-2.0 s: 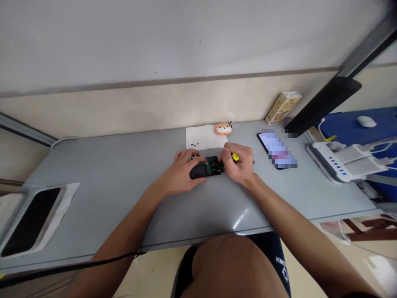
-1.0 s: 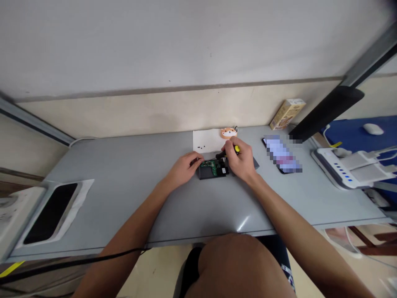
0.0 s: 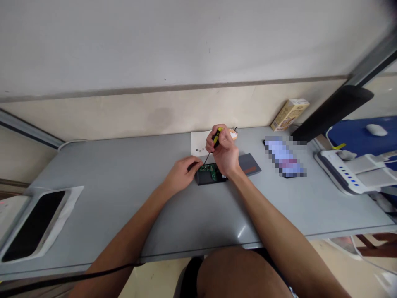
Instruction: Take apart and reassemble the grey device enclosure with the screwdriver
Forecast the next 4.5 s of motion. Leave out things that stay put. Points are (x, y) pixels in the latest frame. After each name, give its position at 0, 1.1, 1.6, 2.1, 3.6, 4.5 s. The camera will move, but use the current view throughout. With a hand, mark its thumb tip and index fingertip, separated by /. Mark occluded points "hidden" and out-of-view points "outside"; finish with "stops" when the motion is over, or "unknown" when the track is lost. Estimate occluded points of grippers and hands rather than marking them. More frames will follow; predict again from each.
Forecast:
yellow and black screwdriver: (213, 142) (215, 143) (214, 144) (216, 143) (251, 132) (270, 124)
left hand: (201, 164)/(204, 166) (201, 163)/(203, 166) (201, 163)/(204, 166) (201, 164)/(203, 165) (215, 142)/(215, 145) (218, 178)/(220, 158)
right hand: (221, 126)/(216, 135) (222, 127)/(217, 137) (223, 127)/(217, 137) (223, 128)/(218, 138) (268, 116)/(260, 124) (295, 108)/(276, 119)

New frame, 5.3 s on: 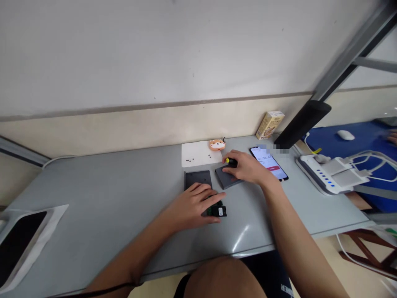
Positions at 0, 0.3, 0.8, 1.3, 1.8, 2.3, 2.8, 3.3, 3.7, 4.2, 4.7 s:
yellow and black screwdriver: (232, 162) (228, 162) (226, 162) (226, 162) (227, 159) (227, 159) (226, 161) (229, 159) (228, 171) (226, 175) (232, 210)
grey enclosure cover with red lettering: (228, 176) (223, 174) (219, 174) stops
left hand: (219, 223)/(226, 198) (199, 184)/(204, 175) (183, 171)/(186, 168) (181, 170)/(186, 166) (184, 171)/(188, 167) (184, 172)/(188, 169) (184, 171)/(188, 168) (179, 169)/(182, 169) (179, 173)/(180, 178) (182, 191)/(183, 166) (184, 191)/(184, 169)
right hand: (225, 170)/(224, 167) (220, 168)/(220, 164) (218, 164)/(219, 164) (220, 164)/(219, 162) (222, 161)/(220, 160) (222, 161)/(220, 162) (219, 162)/(219, 164) (220, 160)/(220, 162) (218, 176)/(217, 170) (215, 177)/(213, 171) (221, 221)/(215, 205)

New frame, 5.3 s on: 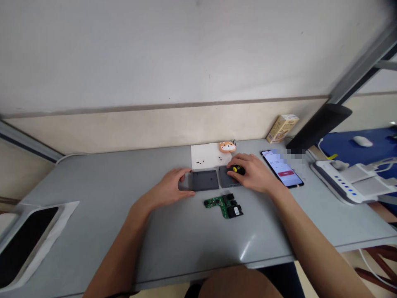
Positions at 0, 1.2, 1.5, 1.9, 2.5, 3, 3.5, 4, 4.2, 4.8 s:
yellow and black screwdriver: (239, 169) (239, 169) (244, 170) (252, 213) (243, 213) (235, 189) (221, 181) (223, 182) (229, 178) (257, 156)
green circuit board: (226, 205) (226, 205) (226, 205) (229, 207) (226, 208) (218, 184) (206, 178) (210, 181) (210, 180) (213, 182)
left hand: (193, 192)/(192, 171) (194, 173)/(193, 167) (188, 170)/(189, 168) (185, 176)/(187, 177) (188, 179)/(191, 176) (189, 179)/(192, 177) (189, 178)/(193, 178) (190, 178)/(190, 183) (190, 174)/(193, 172) (214, 189)/(216, 171)
right hand: (229, 171)/(228, 168) (230, 172)/(228, 169) (234, 172)/(231, 170) (239, 223)/(235, 207) (234, 225)/(224, 206) (225, 196)/(219, 186) (214, 186)/(210, 179) (216, 190)/(212, 182) (221, 185)/(214, 173) (281, 136)/(259, 148)

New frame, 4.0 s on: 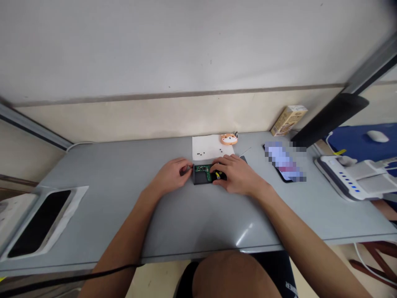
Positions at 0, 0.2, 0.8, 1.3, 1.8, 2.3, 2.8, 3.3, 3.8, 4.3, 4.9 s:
yellow and black screwdriver: (222, 174) (228, 170) (257, 150) (242, 146) (243, 145) (233, 151) (231, 154) (236, 156) (235, 158) (232, 158) (224, 154)
left hand: (190, 169)/(190, 173) (190, 165)/(193, 163) (213, 181)/(216, 163) (213, 182)/(216, 165) (213, 183)/(215, 163) (204, 167)/(204, 164) (202, 166)/(204, 167) (213, 183)/(213, 163) (213, 182)/(214, 165) (213, 181)/(214, 170) (213, 181)/(215, 175)
right hand: (214, 182)/(212, 174) (220, 177)/(214, 165) (284, 129)/(260, 141) (254, 135)/(243, 144) (252, 136)/(244, 144) (246, 138)/(235, 149) (245, 140)/(234, 150) (241, 143)/(235, 155) (237, 146)/(234, 157) (232, 147)/(231, 157) (218, 142)/(225, 153)

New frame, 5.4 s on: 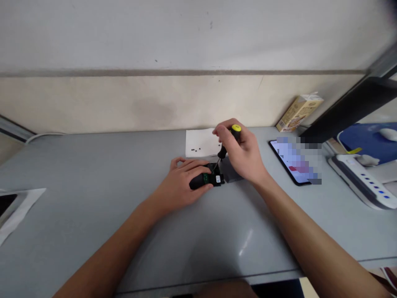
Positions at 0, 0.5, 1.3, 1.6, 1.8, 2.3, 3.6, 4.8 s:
yellow and black screwdriver: (226, 146) (229, 143) (231, 138) (236, 145) (237, 139) (237, 143) (231, 144) (235, 148)
right hand: (220, 127)/(220, 139) (245, 114)/(234, 133) (246, 114)/(226, 127) (234, 122)/(242, 133) (248, 111)/(232, 128) (251, 114)/(233, 131) (245, 116)/(238, 132) (241, 121)/(239, 138)

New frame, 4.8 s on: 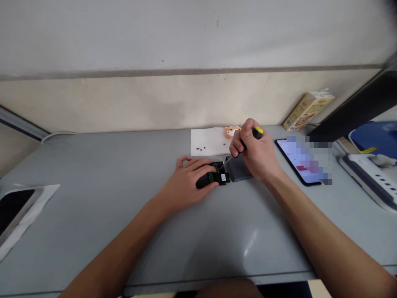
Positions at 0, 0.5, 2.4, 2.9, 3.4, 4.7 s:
yellow and black screwdriver: (242, 147) (242, 148) (243, 147) (237, 143) (241, 140) (247, 130)
right hand: (249, 119)/(246, 137) (242, 123)/(245, 138) (237, 126)/(242, 145) (252, 118)/(234, 135) (259, 112)/(233, 124) (255, 115)/(254, 121)

